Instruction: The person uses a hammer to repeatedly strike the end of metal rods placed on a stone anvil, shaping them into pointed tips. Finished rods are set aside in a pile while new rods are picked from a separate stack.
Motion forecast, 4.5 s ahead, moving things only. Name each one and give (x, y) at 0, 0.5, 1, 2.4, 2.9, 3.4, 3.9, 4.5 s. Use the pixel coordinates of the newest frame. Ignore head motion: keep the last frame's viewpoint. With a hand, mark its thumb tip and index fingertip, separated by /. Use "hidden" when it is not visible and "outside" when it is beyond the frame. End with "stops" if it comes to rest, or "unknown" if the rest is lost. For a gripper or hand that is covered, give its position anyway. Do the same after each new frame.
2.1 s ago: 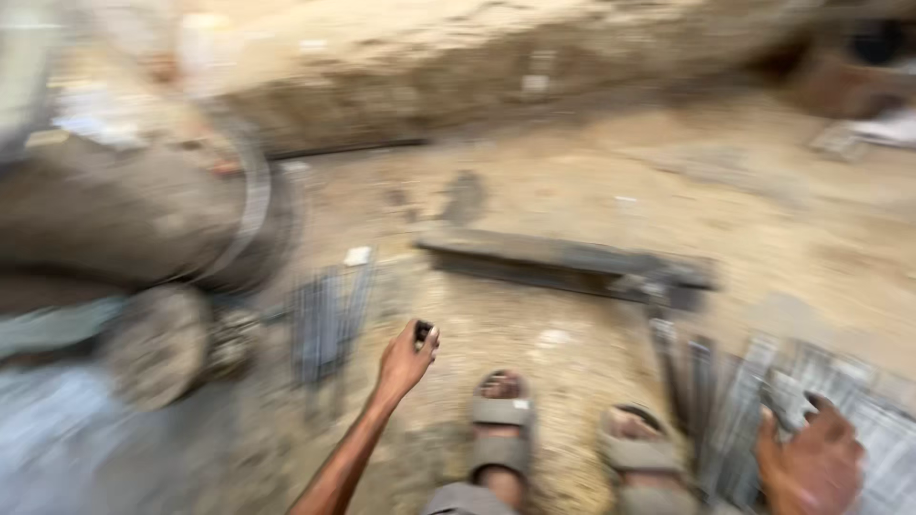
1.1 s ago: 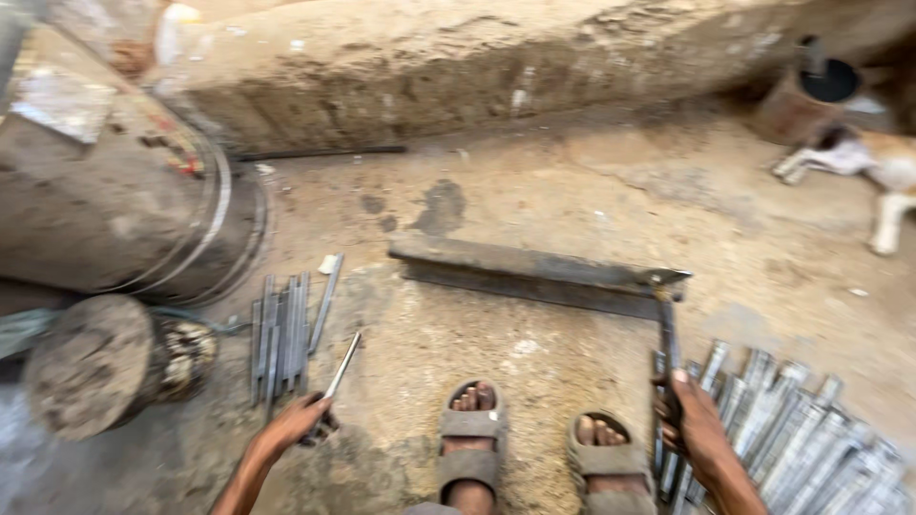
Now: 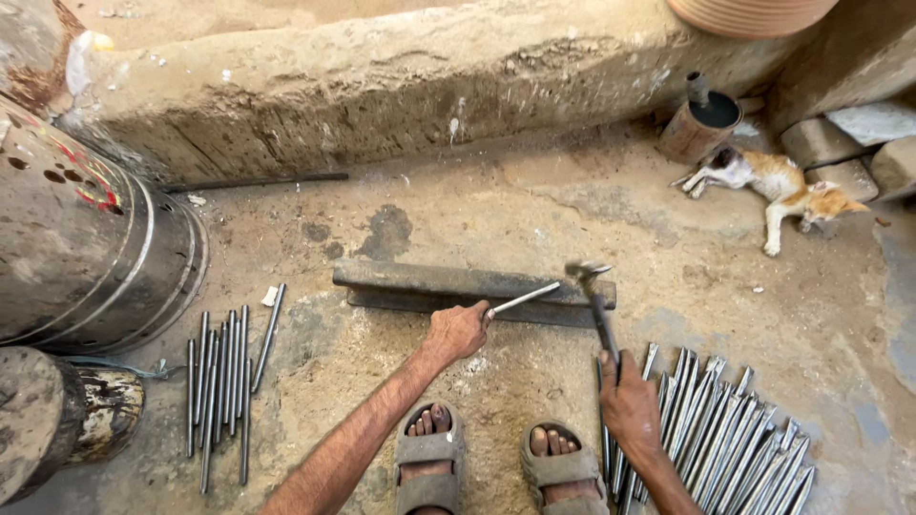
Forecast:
hammer with dark handle: (601, 318) (685, 293) (760, 272) (582, 333) (687, 249) (630, 277) (592, 280) (575, 289)
steel rod: (518, 300) (512, 301) (508, 301) (506, 304) (501, 306) (493, 310) (482, 310) (487, 303)
left hand: (490, 315)/(483, 313) (482, 316)/(475, 316) (476, 319)/(469, 318) (477, 316)/(462, 317) (472, 320)/(456, 324) (461, 324)/(450, 327) (460, 325)/(443, 328) (464, 314)/(446, 319)
right hand: (605, 354)/(612, 367) (652, 344)/(642, 340) (681, 344)/(667, 334) (592, 371)/(599, 378) (665, 349)/(652, 357) (634, 346)/(624, 363) (600, 338)/(597, 360) (590, 344)/(596, 345)

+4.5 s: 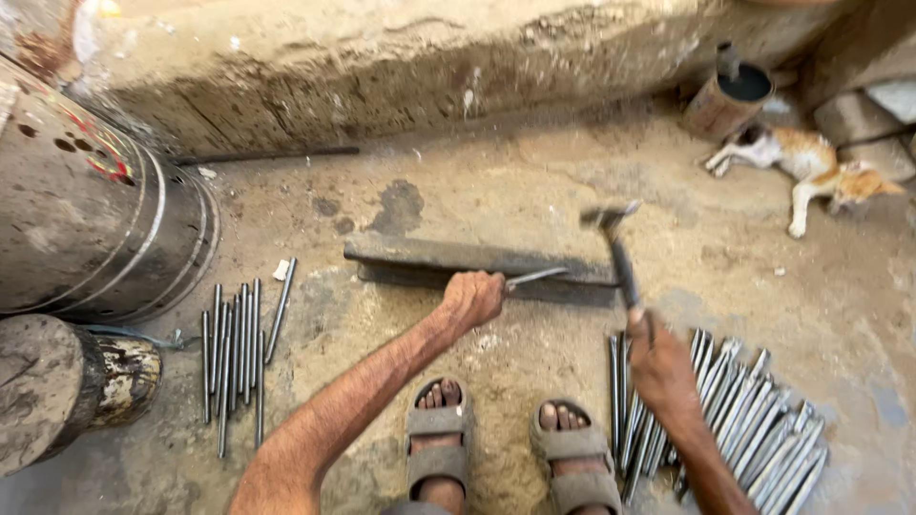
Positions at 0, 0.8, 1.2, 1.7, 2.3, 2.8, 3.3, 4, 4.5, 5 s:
hammer with dark handle: (621, 265) (612, 290) (629, 275) (580, 294) (590, 290) (581, 298) (582, 294) (595, 268) (577, 290) (579, 292)
steel rod: (531, 278) (524, 278) (519, 280) (501, 314) (516, 294) (517, 279) (516, 277) (513, 281) (510, 285) (498, 356)
left hand: (509, 287)/(489, 292) (497, 289)/(479, 294) (495, 291)/(475, 300) (483, 323)/(476, 333) (492, 316)/(482, 326) (495, 294)/(475, 297) (497, 291)/(474, 296) (487, 285)/(472, 293) (485, 287)/(477, 286) (488, 362)/(480, 365)
right hand: (639, 318)/(641, 319) (612, 336)/(614, 345) (620, 330)/(619, 345) (589, 328)/(593, 340) (602, 327)/(604, 342) (598, 332)/(606, 339) (598, 332)/(603, 343) (617, 320)/(616, 333) (594, 321)/(602, 337) (592, 328)/(598, 346)

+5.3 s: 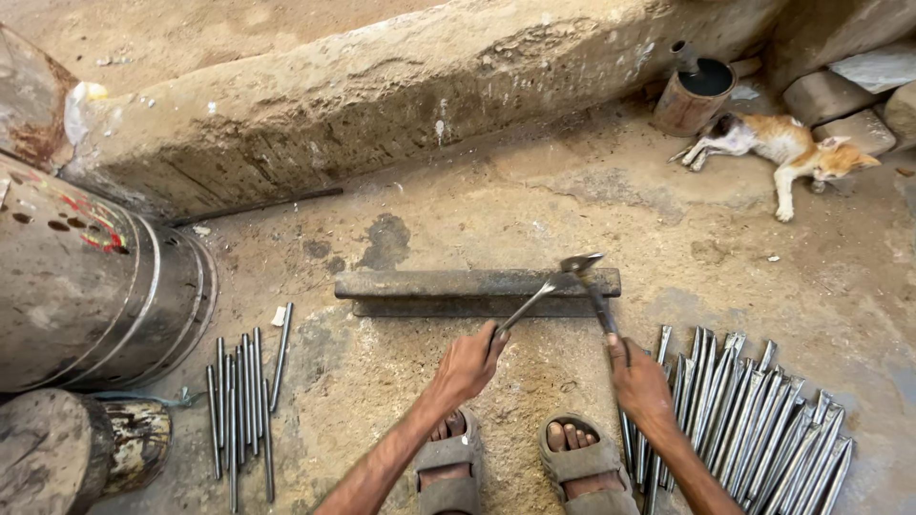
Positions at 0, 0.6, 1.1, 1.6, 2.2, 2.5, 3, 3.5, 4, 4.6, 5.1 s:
hammer with dark handle: (598, 303) (593, 296) (585, 297) (598, 298) (605, 315) (610, 311) (641, 267) (641, 277) (629, 289) (616, 314) (604, 339)
steel rod: (521, 310) (530, 294) (530, 294) (531, 297) (530, 295) (533, 297) (534, 299) (535, 299) (536, 299) (534, 300) (524, 299)
left hand: (504, 337)/(495, 347) (512, 311)/(497, 317) (510, 312)/(497, 317) (512, 315)/(498, 319) (517, 315)/(501, 313) (519, 315)/(499, 313) (515, 318)/(498, 320) (515, 315)/(500, 317) (517, 322)/(498, 324) (518, 318)/(499, 322) (515, 329)/(511, 346)
right hand: (612, 339)/(612, 359) (624, 335)/(627, 348) (611, 336)/(615, 354) (622, 341)/(627, 351) (626, 355)/(628, 371) (633, 354)/(636, 362) (658, 329)/(651, 340) (648, 337)/(644, 341) (642, 347)/(639, 353) (636, 362)/(637, 368) (620, 379)/(629, 379)

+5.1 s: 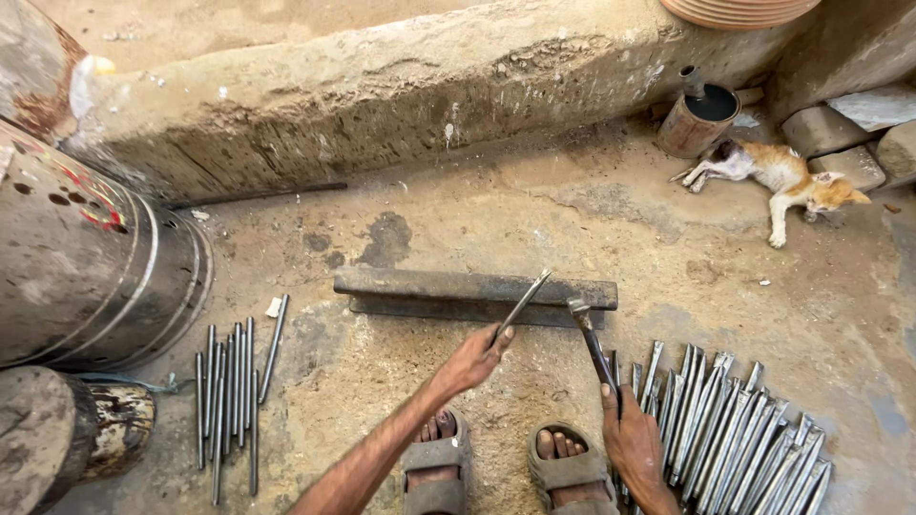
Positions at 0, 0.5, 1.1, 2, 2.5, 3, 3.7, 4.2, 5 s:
hammer with dark handle: (595, 351) (540, 327) (533, 333) (531, 332) (600, 341) (598, 343) (655, 316) (721, 300) (623, 296)
steel rod: (520, 306) (522, 322) (689, 383) hidden hidden hidden hidden hidden hidden
steel rod: (273, 348) (273, 348) (273, 348) (271, 343) (487, 313) (520, 312) stops
left hand: (509, 335)/(503, 351) (515, 352)/(505, 377) (490, 381)/(476, 370) (265, 370)/(274, 385) (450, 352)/(449, 362) (487, 336)/(477, 337) stops
right hand: (609, 391)/(616, 392) (544, 368)/(553, 357) (657, 389)/(680, 397) (527, 376)/(539, 369) (595, 373)/(602, 384) (609, 377)/(603, 383) (637, 353)/(620, 349) (686, 361)/(661, 356) (642, 341)/(641, 352)

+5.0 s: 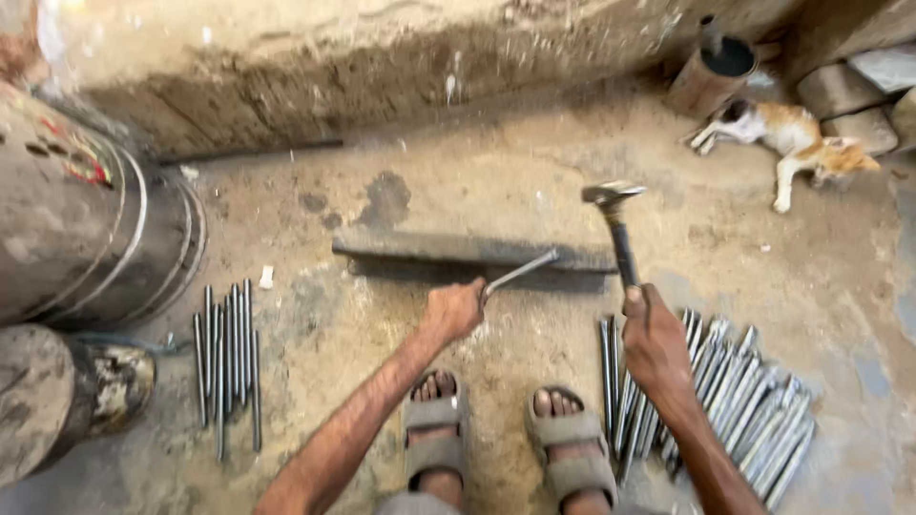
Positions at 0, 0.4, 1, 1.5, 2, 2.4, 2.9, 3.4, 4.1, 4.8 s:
hammer with dark handle: (623, 246) (597, 279) (601, 286) (681, 225) (661, 242) (608, 275) (594, 284) (586, 289) (596, 284) (604, 284)
steel rod: (520, 270) (519, 268) (526, 269) (528, 268) (528, 272) (528, 271) (524, 278) (495, 322) (525, 271) (522, 272)
left hand: (489, 292)/(480, 292) (491, 293)/(481, 292) (498, 284)/(481, 281) (491, 283)/(480, 284) (491, 286)/(482, 286) (490, 285)/(481, 287) (491, 285)/(481, 285) (479, 327)/(475, 323) (495, 290)/(478, 292) (490, 288)/(473, 293)
right hand: (638, 292)/(636, 304) (601, 305)/(607, 316) (610, 320)/(613, 326) (687, 301)/(668, 315) (672, 300)/(660, 318) (619, 308)/(620, 318) (600, 314)/(605, 328) (592, 315)/(597, 322) (606, 320)/(606, 327) (615, 308)/(609, 318)

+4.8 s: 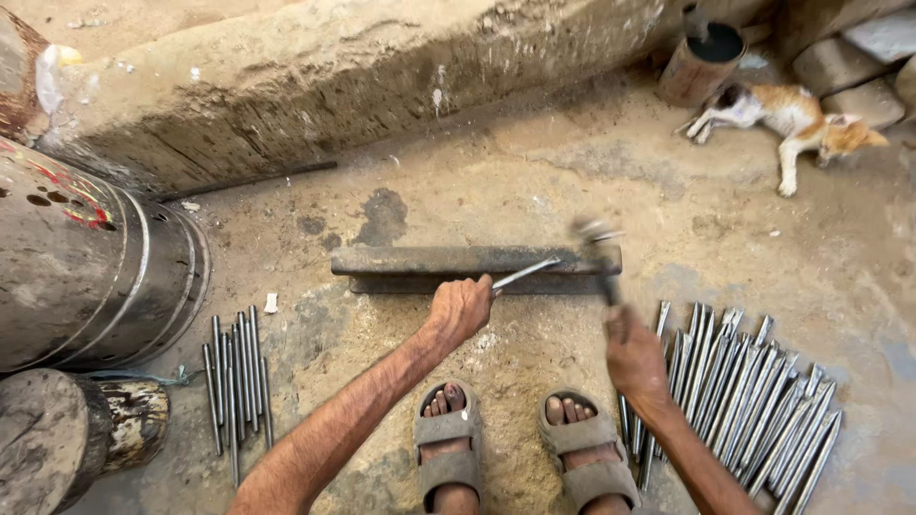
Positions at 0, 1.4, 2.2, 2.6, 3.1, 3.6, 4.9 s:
hammer with dark handle: (607, 279) (611, 289) (612, 270) (604, 277) (623, 265) (601, 284) (613, 282)
steel rod: (522, 273) (523, 286) (538, 275) stops
left hand: (492, 293)/(475, 299) (495, 324)/(489, 335) (511, 301)/(497, 304) (511, 303)/(496, 305) (509, 303)/(496, 307) (509, 304)/(495, 307) (512, 296)/(499, 295)
right hand: (622, 304)/(618, 314) (621, 324)/(614, 341) (635, 322)/(629, 326) (625, 318)/(626, 327) (638, 310)/(633, 326) (620, 320)/(625, 322) (635, 316)/(633, 326)

